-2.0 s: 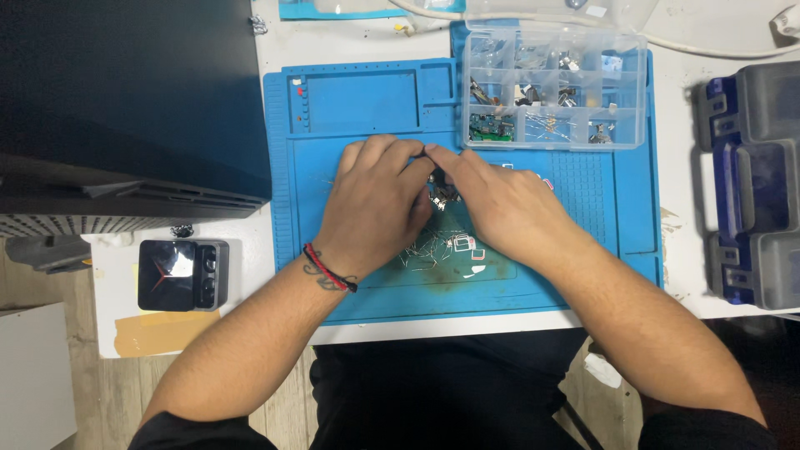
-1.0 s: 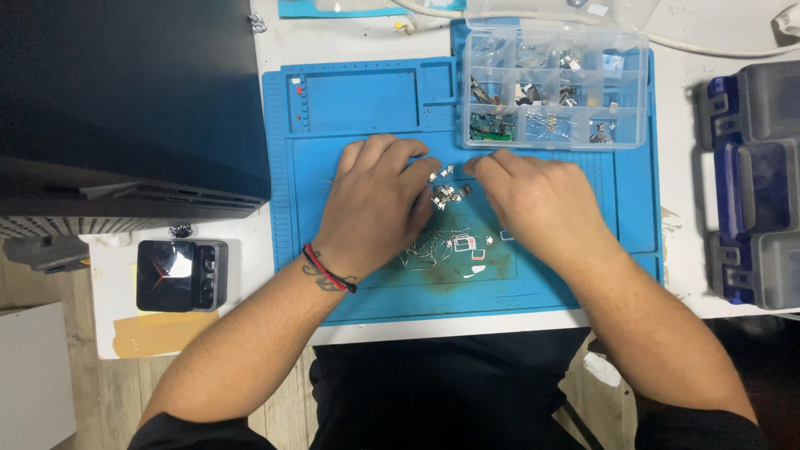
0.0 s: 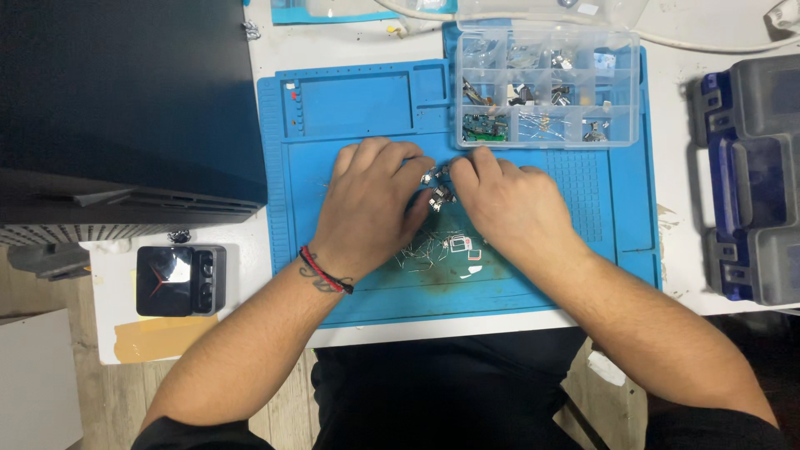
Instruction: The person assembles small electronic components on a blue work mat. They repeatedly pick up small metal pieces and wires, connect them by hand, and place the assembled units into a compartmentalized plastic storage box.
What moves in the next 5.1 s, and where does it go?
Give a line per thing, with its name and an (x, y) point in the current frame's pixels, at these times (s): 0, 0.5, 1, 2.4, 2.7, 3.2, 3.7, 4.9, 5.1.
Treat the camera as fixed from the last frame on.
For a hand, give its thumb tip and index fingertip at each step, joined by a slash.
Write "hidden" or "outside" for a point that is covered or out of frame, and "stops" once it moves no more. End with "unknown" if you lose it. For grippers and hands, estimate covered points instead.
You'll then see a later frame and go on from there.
left hand: (425, 194)/(431, 166) (426, 193)/(431, 167) (429, 190)/(432, 168) (427, 191)/(430, 167) (426, 190)/(431, 168) (438, 210)/(431, 168) (444, 222)/(446, 178) (436, 218)/(442, 179) (430, 219)/(440, 185)
right hand: (470, 176)/(476, 181) (493, 178)/(490, 178) (623, 98)/(608, 87) (508, 167)/(519, 109) (511, 172)/(520, 113) (506, 169)/(526, 102) (534, 133)/(531, 137) (464, 218)/(453, 174) (472, 217)/(459, 181)

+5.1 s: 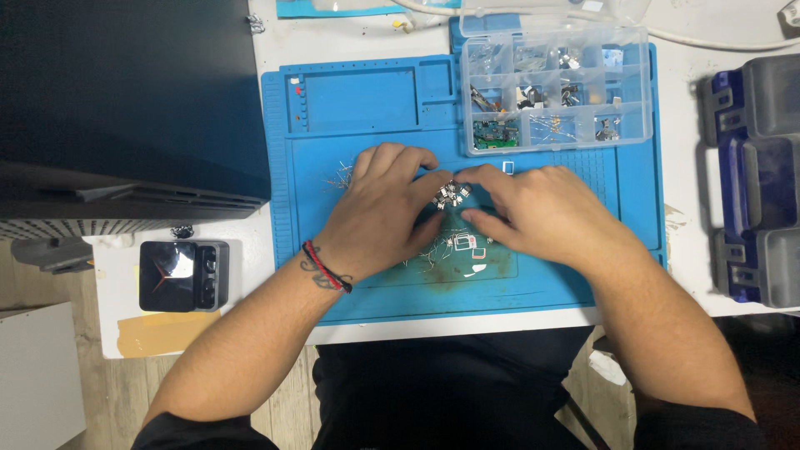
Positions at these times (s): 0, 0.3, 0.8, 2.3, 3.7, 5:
left hand: (435, 218)/(445, 183) (423, 210)/(444, 162) (430, 208)/(425, 198) (457, 200)/(454, 197) (442, 240)/(446, 239) (438, 174)/(439, 175)
right hand: (476, 216)/(464, 179) (480, 212)/(466, 177) (482, 195)/(469, 184) (463, 195)/(459, 197) (492, 176)/(487, 177) (493, 248)/(493, 244)

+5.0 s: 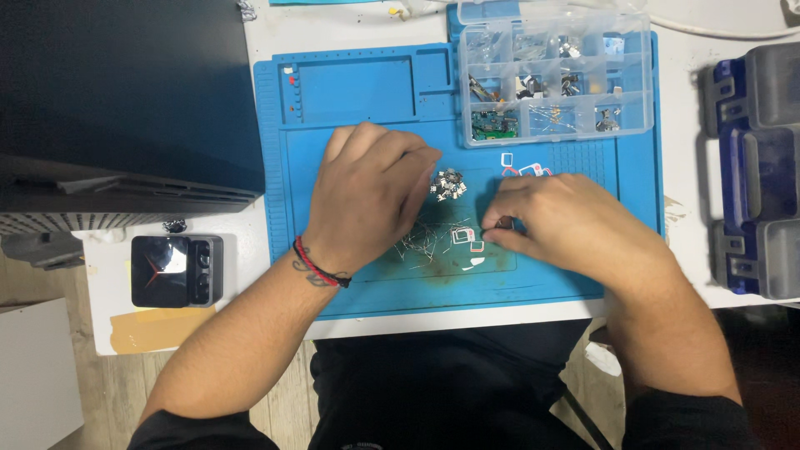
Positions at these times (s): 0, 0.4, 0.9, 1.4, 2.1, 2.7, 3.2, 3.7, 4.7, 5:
small silver metal connector: hidden hidden (451, 176) (460, 188) (465, 183) (464, 192) (463, 191) (462, 193) (612, 116) hidden
small silver metal connector: (485, 231) (457, 194) hidden hidden hidden hidden hidden hidden hidden hidden
left hand: (435, 165)/(435, 166) (436, 166)/(436, 171) (444, 176)/(445, 174) (458, 192)/(459, 183) stops
right hand: (491, 241)/(491, 237) (467, 199)/(466, 198) (476, 183)/(462, 159) (461, 200)/(466, 190) (473, 189)/(475, 177) (469, 197)/(463, 187) (470, 196)/(455, 186) (468, 196)/(456, 191) (619, 114)/(638, 119) (659, 80)/(663, 87)

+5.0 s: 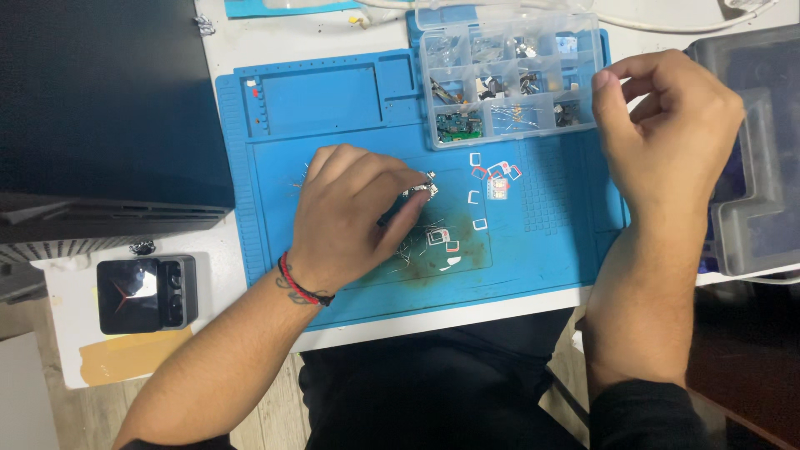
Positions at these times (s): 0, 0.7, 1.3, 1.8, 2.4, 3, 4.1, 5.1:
small clear plastic packet of components: (498, 189) (497, 189) (458, 212) (444, 219) (440, 203) (442, 196) (444, 203) (447, 204)
left hand: (426, 192)/(421, 185) (427, 192)/(422, 187) (446, 225)/(443, 199) (439, 221)/(442, 214) (431, 213)/(430, 205) (431, 203)/(433, 195) (432, 205)/(437, 193) (437, 215)/(439, 207)
right hand: (607, 76)/(611, 83) (500, 198)/(500, 179) (462, 227)/(464, 211) (453, 225)/(455, 216) (450, 218)/(455, 198) (443, 219)/(448, 180) (443, 213)/(443, 197) (444, 210)/(450, 189)

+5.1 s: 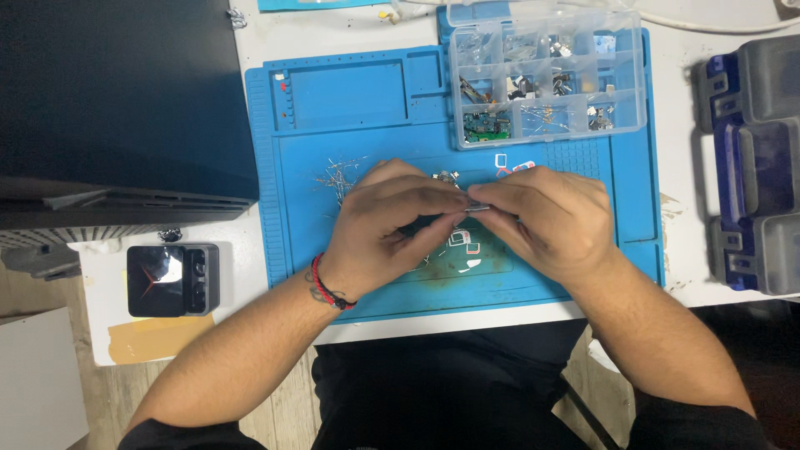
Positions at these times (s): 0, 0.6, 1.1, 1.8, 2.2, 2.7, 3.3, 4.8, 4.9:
small clear plastic packet of components: (476, 207) (475, 204) (477, 208) (473, 205) (547, 130) outside (592, 29) (556, 20) (584, 16)
left hand: (462, 217)/(465, 209) (463, 218)/(462, 202) (455, 209)/(461, 204) (457, 207)/(463, 202) (451, 197)/(464, 189) (448, 196)/(456, 189) (448, 196)/(457, 192) (448, 203)/(454, 195) (449, 203)/(455, 198)
right hand: (469, 212)/(477, 191) (471, 213)/(476, 188) (479, 220)/(474, 186) (470, 210)/(473, 196) (551, 125)/(548, 119) outside (600, 26)/(602, 19) (576, 25)/(587, 8) (607, 18)/outside

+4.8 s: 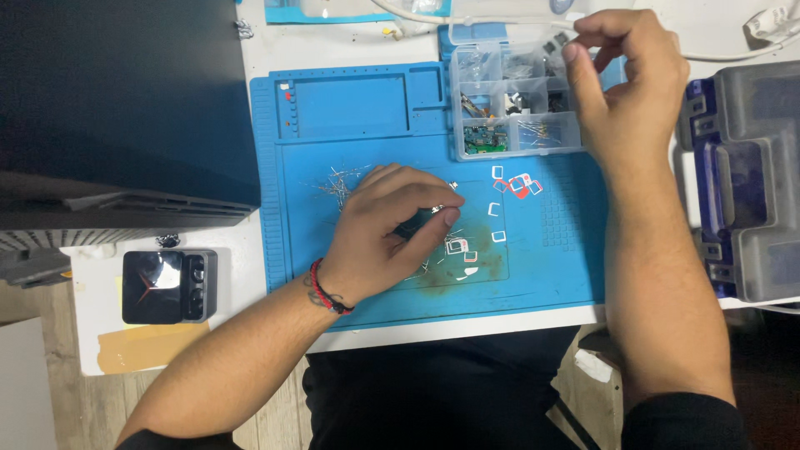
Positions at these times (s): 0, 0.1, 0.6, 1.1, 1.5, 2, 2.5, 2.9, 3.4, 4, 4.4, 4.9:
small clear plastic packet of components: (556, 42) (582, 40) (603, 40) (596, 45) (604, 65) stops
left hand: (453, 211)/(459, 204) (454, 211)/(460, 207) (454, 208)/(461, 204) (455, 208)/(462, 203) (455, 205)/(461, 204) (454, 206)/(461, 205) (417, 226)/(453, 164) (400, 211)/(441, 160) (419, 186)/(438, 149) (449, 242)/(450, 251) (458, 255)/(439, 241) (440, 235)/(438, 229)
right hand: (572, 47)/(582, 33) (599, 42)/(610, 27) (616, 37)/(628, 28) (608, 41)/(620, 33) (622, 27)/(647, 23) (706, 36)/(677, 34) (665, 200)/(595, 146) (631, 235)/(568, 173) (590, 191)/(628, 188) (590, 160)/(604, 151) (596, 160)/(593, 148) (585, 155)/(581, 164)

